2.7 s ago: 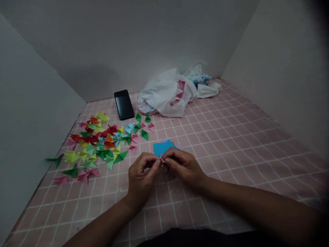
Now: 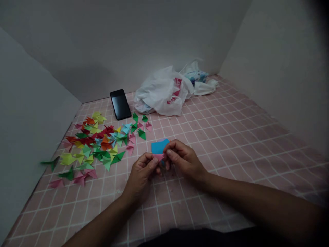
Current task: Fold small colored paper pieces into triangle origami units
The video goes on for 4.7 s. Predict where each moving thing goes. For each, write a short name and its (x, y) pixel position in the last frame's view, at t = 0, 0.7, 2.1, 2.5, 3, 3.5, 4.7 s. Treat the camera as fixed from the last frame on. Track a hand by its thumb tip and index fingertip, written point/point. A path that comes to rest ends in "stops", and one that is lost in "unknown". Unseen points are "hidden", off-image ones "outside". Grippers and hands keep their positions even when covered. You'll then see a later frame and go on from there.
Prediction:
small pink origami paper: (159, 157) (159, 158) (158, 159) (157, 157) (160, 159) hidden (163, 168)
left hand: (160, 159)/(159, 161) (158, 160)/(158, 161) (157, 161)/(157, 162) (159, 162)/(157, 162) (161, 161)/(159, 166) (164, 169)/(161, 175) (164, 166)/(161, 175)
right hand: (166, 151)/(166, 155) (161, 159)/(164, 162) (162, 159)/(163, 162) (160, 161)/(160, 158) (161, 159)/(163, 164) (158, 165)/(167, 170) (164, 163)/(169, 173)

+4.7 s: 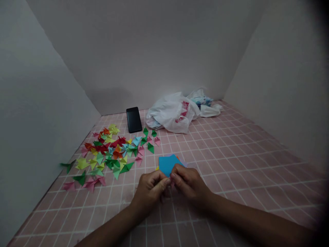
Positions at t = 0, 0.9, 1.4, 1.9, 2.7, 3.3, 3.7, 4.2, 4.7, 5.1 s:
small pink origami paper: (171, 180) (167, 172) (168, 176) (168, 176) (169, 183) (168, 183) (167, 180) (167, 176) stops
left hand: (172, 179)/(168, 188) (166, 171)/(165, 181) (167, 174)/(165, 174) (167, 177)/(166, 174) (170, 179)/(167, 177) (168, 179)/(166, 178) (167, 175)/(164, 173) (169, 176)/(164, 177) (168, 179)/(166, 181) (168, 176)/(165, 178)
right hand: (172, 175)/(176, 187) (167, 175)/(168, 177) (170, 178)/(176, 185) (168, 181)/(174, 187) (170, 179)/(174, 186) (169, 179)/(172, 186) (168, 178)/(169, 183) (169, 176)/(170, 182) (170, 178)/(170, 184) (168, 176)/(169, 179)

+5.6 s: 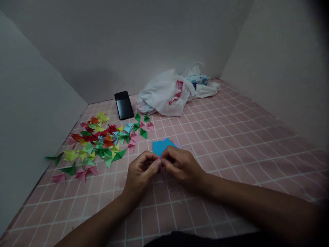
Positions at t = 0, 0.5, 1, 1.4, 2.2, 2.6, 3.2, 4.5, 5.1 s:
left hand: (160, 160)/(159, 163) (158, 159)/(158, 163) (158, 159)/(158, 164) (156, 159)/(156, 167) (157, 159)/(158, 157) (155, 157)/(157, 156) (155, 157)/(158, 160) stops
right hand: (162, 160)/(165, 166) (161, 160)/(164, 165) (161, 162)/(164, 166) (161, 160)/(162, 163) (162, 158)/(161, 158) (164, 156)/(161, 161) stops

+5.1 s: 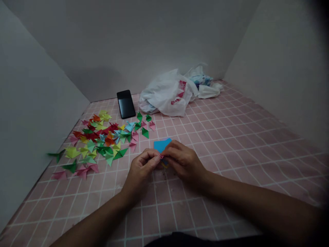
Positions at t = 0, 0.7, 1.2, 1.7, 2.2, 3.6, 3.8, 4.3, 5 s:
left hand: (160, 157)/(161, 161) (161, 157)/(160, 161) (162, 160)/(158, 165) (159, 155)/(158, 158) (160, 158)/(159, 161) (162, 157)/(158, 156) (161, 157)/(158, 157) (162, 159)/(159, 158) (160, 158)/(156, 155)

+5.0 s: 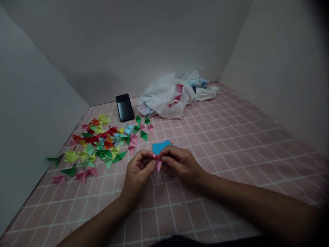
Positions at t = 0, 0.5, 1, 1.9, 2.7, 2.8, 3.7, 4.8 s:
right hand: (161, 158)/(160, 162) (162, 158)/(162, 163) (162, 159)/(160, 163) (159, 165)/(156, 166) (163, 160)/(161, 164) (163, 161)/(160, 164) (162, 164)/(160, 167) (164, 161)/(163, 166)

